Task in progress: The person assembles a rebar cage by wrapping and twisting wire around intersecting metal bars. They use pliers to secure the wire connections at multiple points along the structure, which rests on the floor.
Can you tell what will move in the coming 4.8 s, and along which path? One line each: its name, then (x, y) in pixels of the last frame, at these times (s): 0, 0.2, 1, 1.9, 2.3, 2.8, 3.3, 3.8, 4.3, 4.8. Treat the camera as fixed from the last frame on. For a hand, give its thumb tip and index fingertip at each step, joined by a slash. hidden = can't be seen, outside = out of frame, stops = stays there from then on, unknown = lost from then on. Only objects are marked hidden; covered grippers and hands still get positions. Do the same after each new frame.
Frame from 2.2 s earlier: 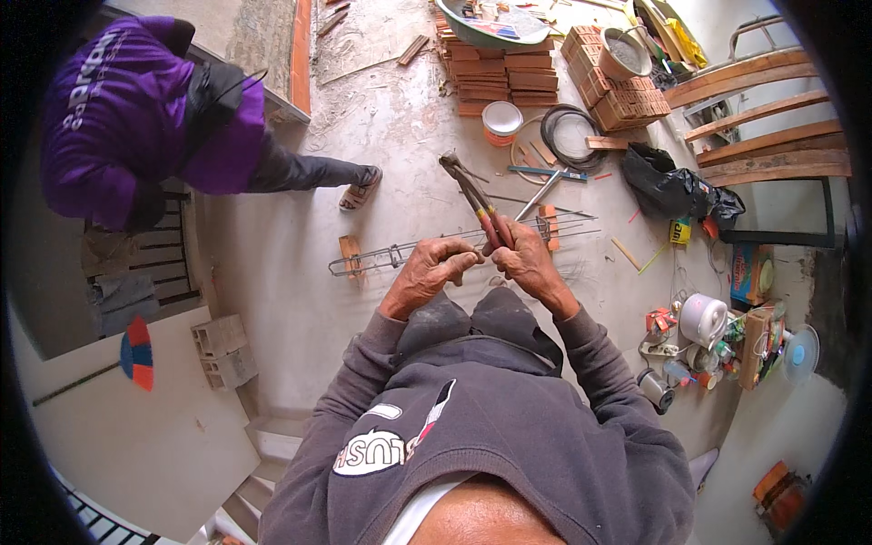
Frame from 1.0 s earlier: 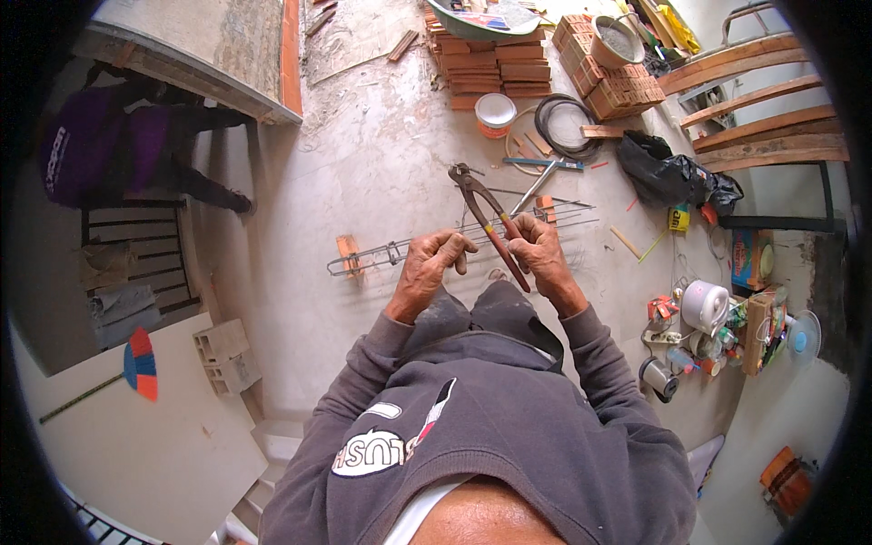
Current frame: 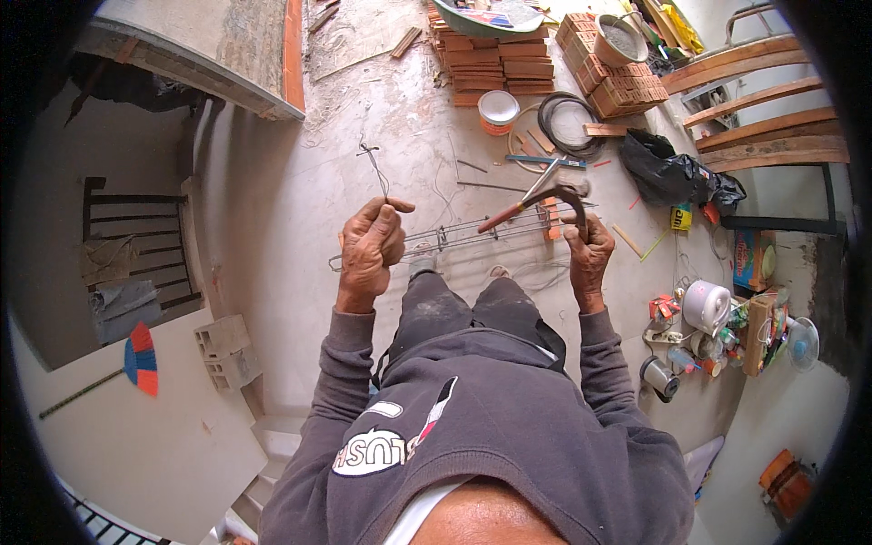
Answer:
red-handled pliers: (542, 202) (574, 211) (619, 211) (584, 202) (565, 293) (547, 368) (530, 348) (528, 329) (502, 287) (503, 270)
length of thin tie wire: (383, 191) (394, 193) (433, 202) (388, 210) (297, 281) (285, 305) (325, 300) (429, 303) (427, 288) (428, 275)
left hand: (387, 205)/(407, 209) (396, 209)/(418, 215) (443, 211)/(457, 218) (404, 218)/(414, 216) (305, 281)/(313, 278) (283, 302)/(292, 298) (322, 300)/(332, 297) (424, 294)/(433, 296) (425, 287)/(432, 289) (425, 276)/(433, 282)
right hand: (568, 229)/(566, 221) (587, 230)/(581, 214) (624, 229)/(613, 195) (583, 230)/(564, 210) (564, 304)/(562, 299) (550, 364)/(545, 376) (529, 364)/(534, 358) (529, 342)/(538, 344) (501, 303)/(513, 301) (508, 286)/(514, 280)

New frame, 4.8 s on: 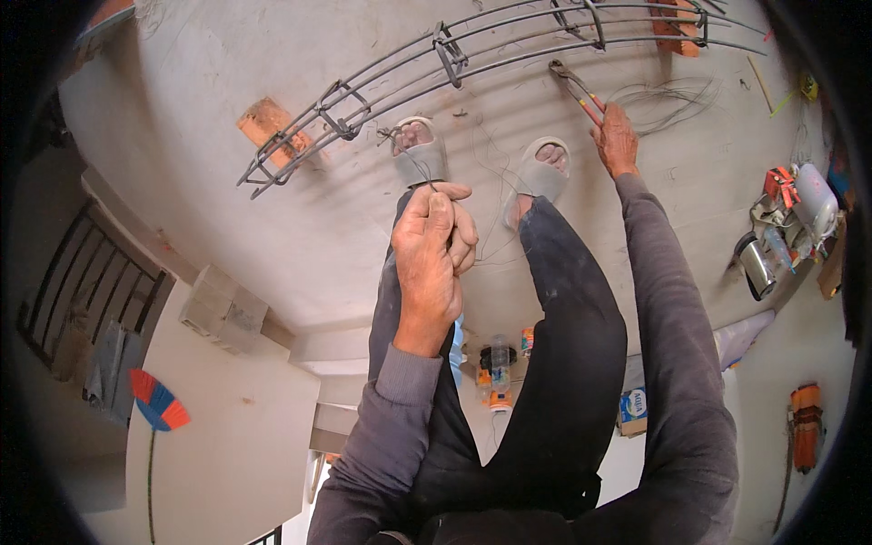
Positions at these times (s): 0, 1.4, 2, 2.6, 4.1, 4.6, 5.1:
length of thin tie wire: (443, 181) (487, 207) (511, 214) (504, 212) (512, 155) (491, 149) (471, 128)
left hand: (438, 191)/(464, 194) (401, 179)/(426, 184) (469, 178)/(485, 184) (475, 178)/(487, 177) (460, 93)/(434, 85) (460, 90)/(430, 89) (452, 86)/(427, 91)
right hand: (595, 126)/(606, 115) (563, 223)/(559, 222) (543, 229)/(543, 221) (519, 221)/(515, 216) (532, 175)/(530, 184) (500, 157)/(494, 155) (481, 139)/(475, 136)

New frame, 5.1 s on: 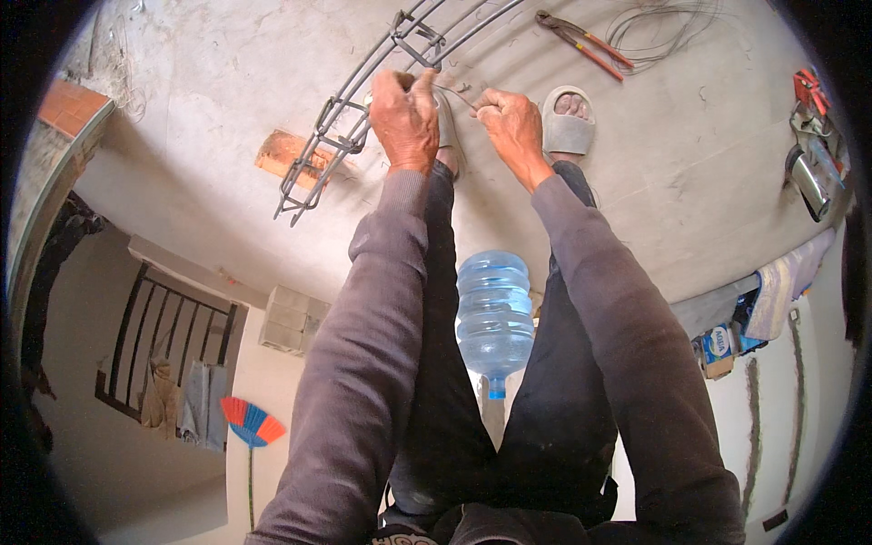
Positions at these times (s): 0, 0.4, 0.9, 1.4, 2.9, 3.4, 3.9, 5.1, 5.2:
length of thin tie wire: (470, 105) (454, 86) (439, 76) (439, 78) (432, 56) (439, 54) (434, 57) (441, 89) (441, 89)
left hand: (432, 72)/(410, 84) (407, 77)/(406, 81) (417, 67)/(414, 67) (435, 73)/(417, 71) (443, 70)/(420, 83) (437, 64)/(423, 83) (432, 64)/(419, 80) (433, 75)/(423, 72) (435, 76)/(424, 71)
right hand: (485, 112)/(479, 110) (468, 99)/(456, 97) (447, 86)/(435, 85) (447, 83)/(444, 92) (440, 25)/(440, 27) (458, 48)/(457, 48) (464, 71)/(456, 65) (456, 108)/(458, 108) (454, 109)/(456, 109)

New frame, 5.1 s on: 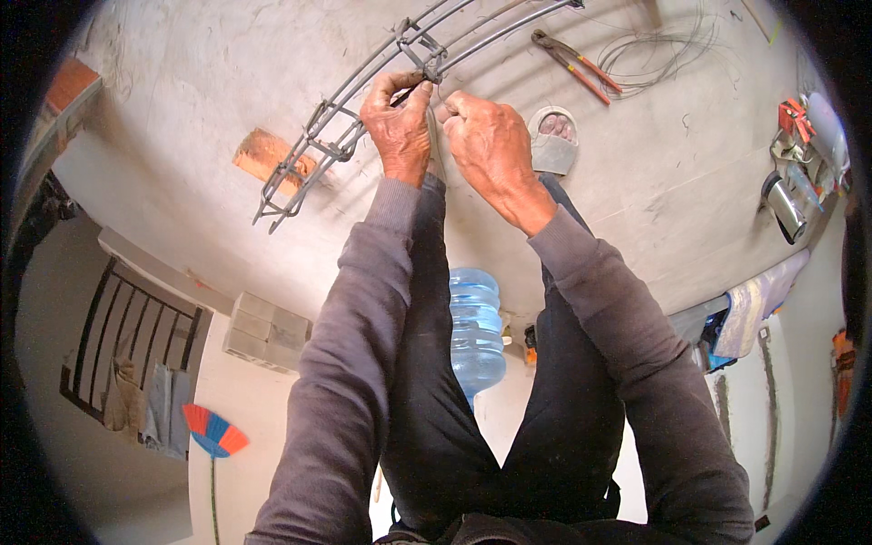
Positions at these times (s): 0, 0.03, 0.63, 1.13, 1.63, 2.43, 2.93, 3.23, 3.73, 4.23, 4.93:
length of thin tie wire: (437, 98) (437, 99) (425, 104) (442, 151) (453, 132) (503, 99) (464, 78) (464, 99) (436, 119) (464, 152) (443, 168)
left hand: (430, 84)/(420, 79) (432, 85)/(421, 79) (443, 87)/(426, 83) (436, 87)/(429, 82) (431, 78)/(423, 79) (418, 101)/(406, 92) (431, 93)/(425, 92) (425, 90)/(422, 89) (427, 74)/(423, 71) (447, 93)/(430, 84) (435, 88)/(427, 87)
right hand: (451, 119)/(452, 119) (449, 120)/(450, 120) (438, 135)/(440, 124) (446, 73)/(443, 63) (462, 90)/(453, 81) (490, 73)/(469, 70) (491, 72)/(488, 70) (492, 101)/(480, 99) (448, 132)/(433, 117) (467, 143)/(450, 138) (578, 82)/(581, 62)

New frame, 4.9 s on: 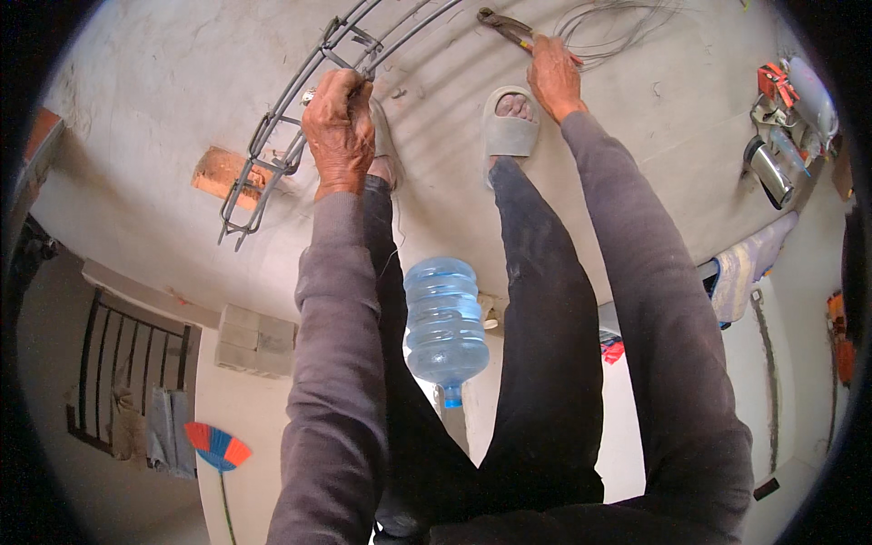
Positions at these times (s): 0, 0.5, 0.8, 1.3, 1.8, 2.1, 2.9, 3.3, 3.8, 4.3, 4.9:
red-handled pliers: (529, 42) (524, 42) (518, 50) (525, 70) (478, 107) (413, 61) (326, 26) (458, 87) (499, 98) outside outside
length of thin tie wire: (386, 170) (379, 175) (383, 175) (380, 188) (322, 185) (314, 182) (357, 143) (381, 124) (398, 78) (399, 49) (347, 36)
long rebar cage: (352, 48) (350, 49) (347, 50) (353, 48) (322, 39) (317, 36) (310, 39) (324, 26) (323, 24) (328, 23) (322, 27)
left hand: (368, 87)/(359, 88) (371, 93)/(357, 87) (370, 89)/(340, 85) (376, 83)/(349, 94) (327, 56)/(305, 71) (313, 47)/(299, 62) (300, 27)/(293, 40) (321, 32)/(303, 47) (331, 26)/(314, 39) (336, 21)/(320, 31) (321, 25)/(318, 29)
right hand: (533, 58)/(535, 36) (534, 46)/(536, 37) (532, 56)/(532, 47) (528, 74)/(522, 62) (467, 131)/(448, 112) (408, 75)/(392, 48) (329, 41)/(325, 31) (468, 131)/(431, 120) (530, 136)/(474, 118) outside outside

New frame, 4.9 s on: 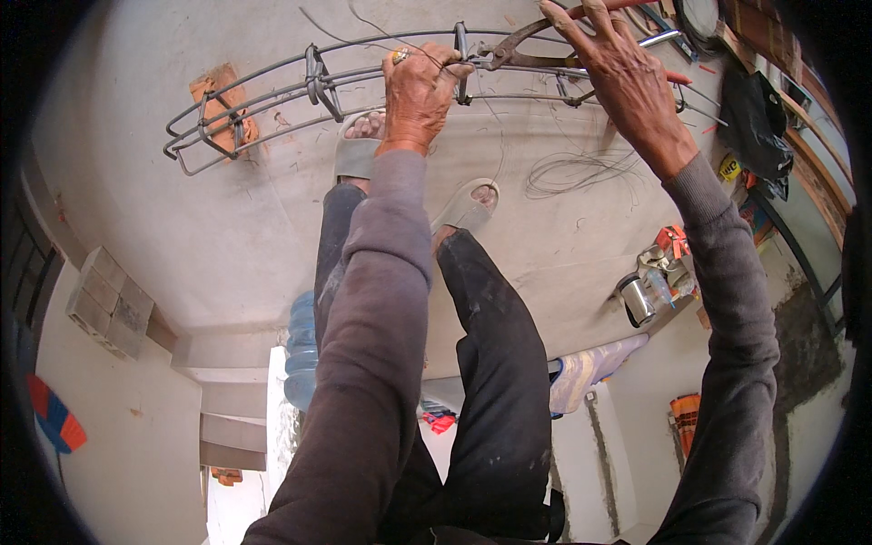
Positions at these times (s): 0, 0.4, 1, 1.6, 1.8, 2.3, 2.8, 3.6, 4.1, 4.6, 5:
red-handled pliers: (565, 45) (561, 42) (544, 39) (552, 56) (550, 65) (555, 96) (531, 141) (551, 136) (545, 127) (535, 156) (523, 177)
length of thin tie wire: (477, 90) (488, 86) (495, 83) (513, 91) (517, 95) (502, 68) (475, 76) (484, 108) (489, 130) (486, 163) (463, 151)
long rebar cage: (461, 64) (462, 65) (463, 67) (471, 64) (470, 66) (474, 66) (472, 67) (461, 69) (470, 87) (464, 96) (463, 95)
left hand: (473, 68)/(459, 63) (472, 63)/(459, 68) (474, 68)/(462, 70) (471, 76)/(464, 68) (468, 79)/(464, 72) (471, 81)/(465, 69) (466, 85)/(463, 65) (562, 110)/(544, 101) (468, 103)/(466, 80) (479, 112)/(462, 114) (480, 107)/(463, 108)
right hand: (597, 56)/(564, 1) (588, 54)/outside (564, 30)/(567, 16) (580, 47)/(568, 31) (570, 56)/(574, 51) (575, 111)/(587, 108) (529, 155)/(517, 170) (561, 144)/(574, 138) (554, 136)/(593, 138) (569, 170)/(575, 171) (544, 224)/(535, 220)

